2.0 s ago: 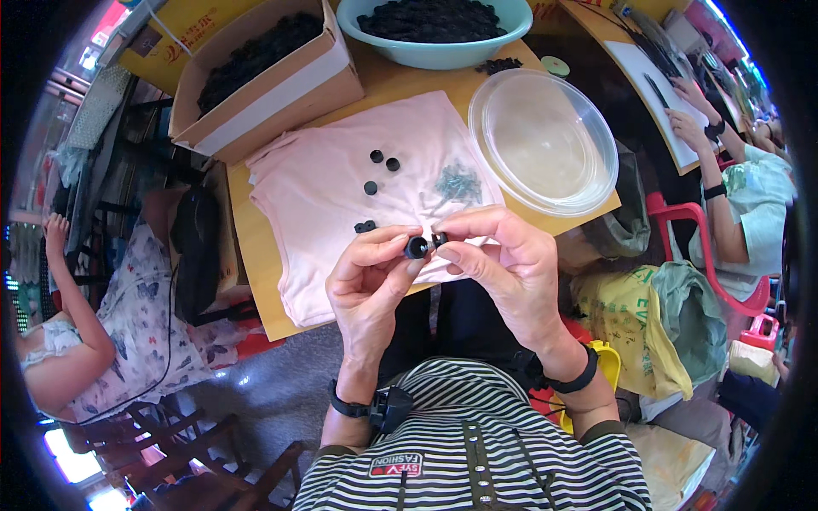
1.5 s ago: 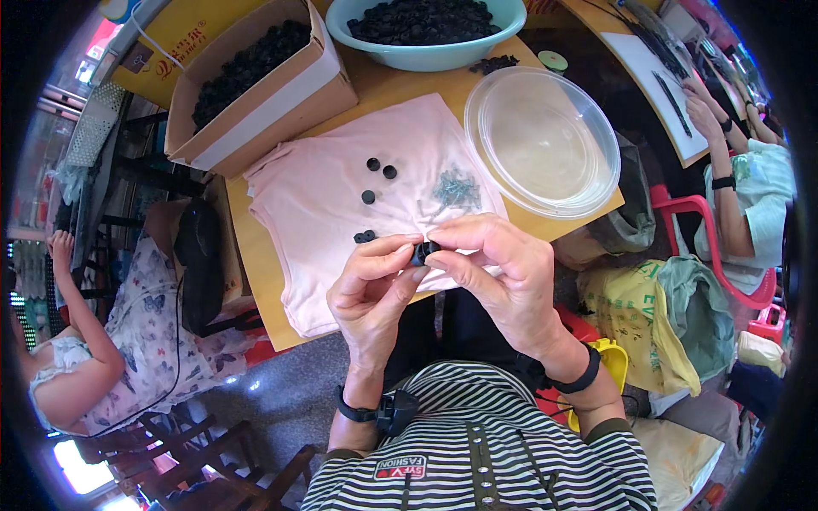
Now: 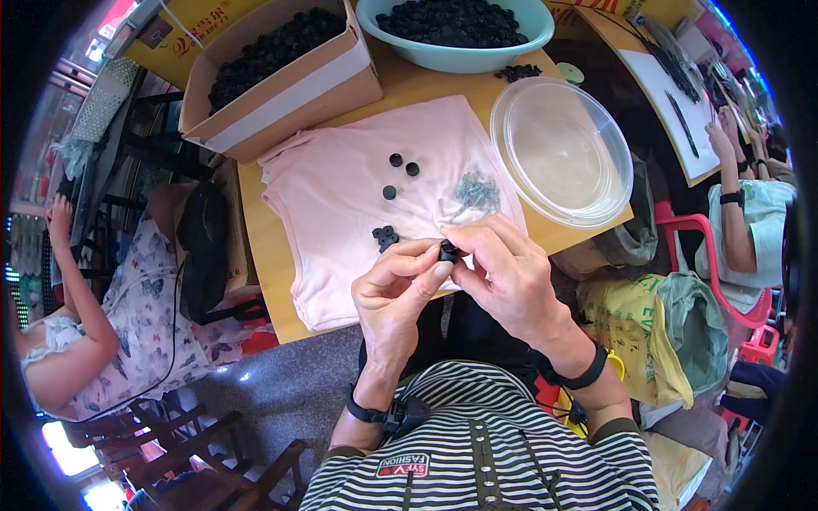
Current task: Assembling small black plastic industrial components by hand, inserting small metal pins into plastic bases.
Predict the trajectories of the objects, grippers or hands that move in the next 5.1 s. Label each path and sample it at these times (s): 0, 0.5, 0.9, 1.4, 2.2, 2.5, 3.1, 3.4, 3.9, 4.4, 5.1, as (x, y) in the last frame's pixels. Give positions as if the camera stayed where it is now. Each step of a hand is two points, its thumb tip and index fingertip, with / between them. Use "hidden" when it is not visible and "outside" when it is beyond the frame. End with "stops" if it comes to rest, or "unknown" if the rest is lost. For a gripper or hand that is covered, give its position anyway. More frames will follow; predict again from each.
black plastic cap: (447, 254) (444, 234) (463, 25) hidden hidden hidden hidden hidden hidden hidden hidden
black plastic cap: (390, 193) (390, 193) (390, 193) (390, 193) (390, 193) (390, 193) (390, 193) (390, 193) (390, 193) (390, 193) (410, 208)
small black plastic insert: hidden hidden hidden hidden hidden hidden (463, 234) (454, 237) (447, 244) (450, 235) (463, 218)
left hand: (443, 272)/(437, 257) (442, 248)/(434, 234) (338, 211)/(347, 201) (374, 244)/(372, 229) (384, 223)/(380, 208) (437, 209)/(434, 199) (432, 240)/(428, 230) (433, 253)/(426, 237) (430, 259)/(424, 245) (435, 251)/(430, 230) (411, 223)/(402, 201)
right hand: (456, 264)/(454, 237) (454, 245)/(454, 226) (458, 30)/(473, 24) (421, 227)/(416, 215) (460, 238)/(459, 222) (476, 260)/(461, 241) (473, 240)/(459, 224) (477, 235)/(451, 226) (470, 241)/(446, 234) (467, 236)/(453, 227) (476, 231)/(461, 212)

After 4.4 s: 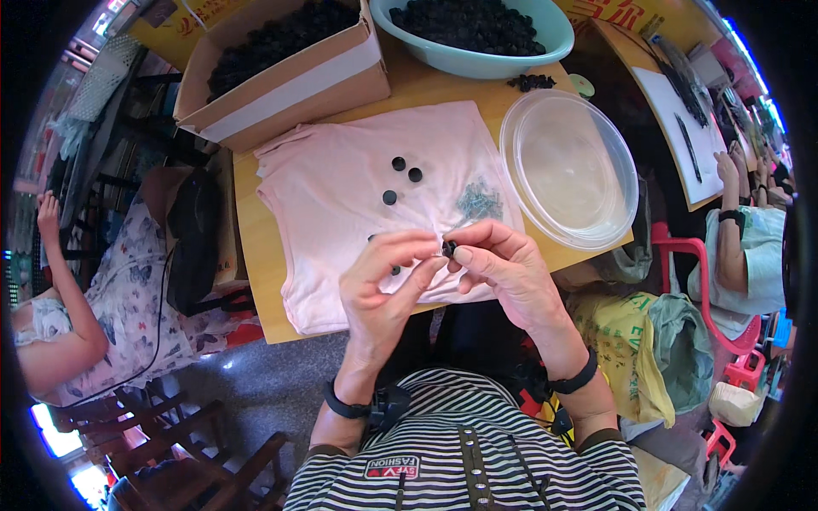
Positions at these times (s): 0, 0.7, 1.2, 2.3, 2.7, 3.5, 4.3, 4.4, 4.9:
black plastic cap: (390, 198) (410, 217) (445, 273) (452, 288) (458, 283) (458, 262) (439, 233) stops
small black plastic insert: (449, 248) (464, 233) (485, 253) (466, 285) (464, 274) (459, 252) hidden hidden hidden
left hand: (432, 263)/(429, 241) (410, 232)/(402, 208) (435, 285)/(426, 260) (447, 303)/(435, 273) (448, 296)/(442, 271) (453, 276)/(444, 258) (436, 251)/(426, 232) stops
right hand: (467, 251)/(453, 239) (478, 247)/(463, 226) (507, 262)/(483, 237) (478, 297)/(483, 275) (478, 289)/(476, 268) (462, 271)/(469, 240) (451, 234)/(445, 210) (446, 244)/(446, 220) (452, 243)/(447, 217)

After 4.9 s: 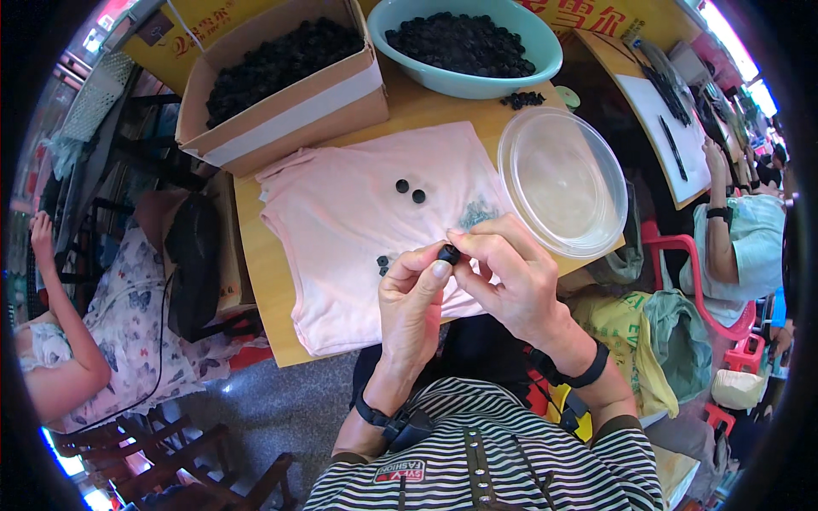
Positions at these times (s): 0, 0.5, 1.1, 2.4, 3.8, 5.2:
black plastic cap: (418, 195) (418, 195) (418, 195) (418, 195) (418, 195) (453, 277)
small black plastic insert: hidden hidden hidden (471, 271) (448, 276) (480, 264)
left hand: (440, 270)/(433, 253) (436, 259)/(438, 242) (367, 270)/(366, 256) (447, 247)/(447, 237) (435, 287)/(431, 272) (449, 290)/(439, 267)
right hand: (460, 260)/(457, 237) (462, 259)/(462, 237) (436, 173)/(435, 158) (479, 276)/(479, 268) (467, 276)/(446, 267) (498, 269)/(480, 252)

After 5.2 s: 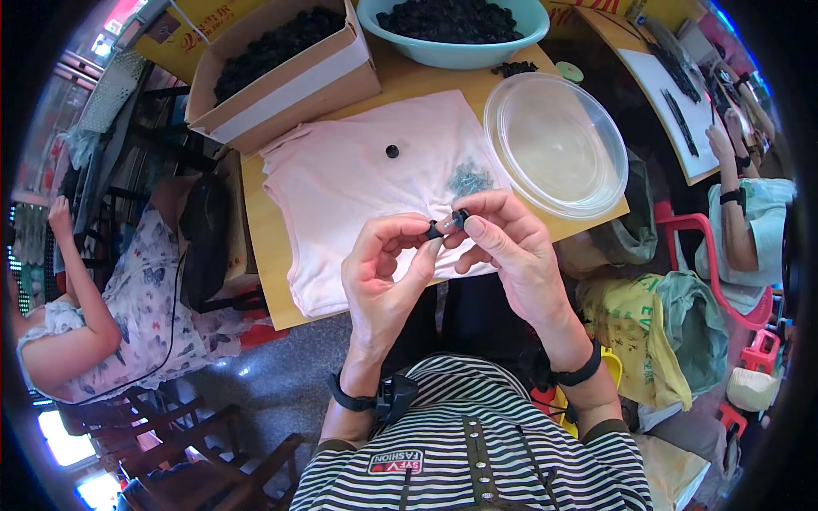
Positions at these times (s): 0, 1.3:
small black plastic insert: (460, 218) (445, 236)
right hand: (477, 222)/(461, 207) (452, 250)/(455, 229)

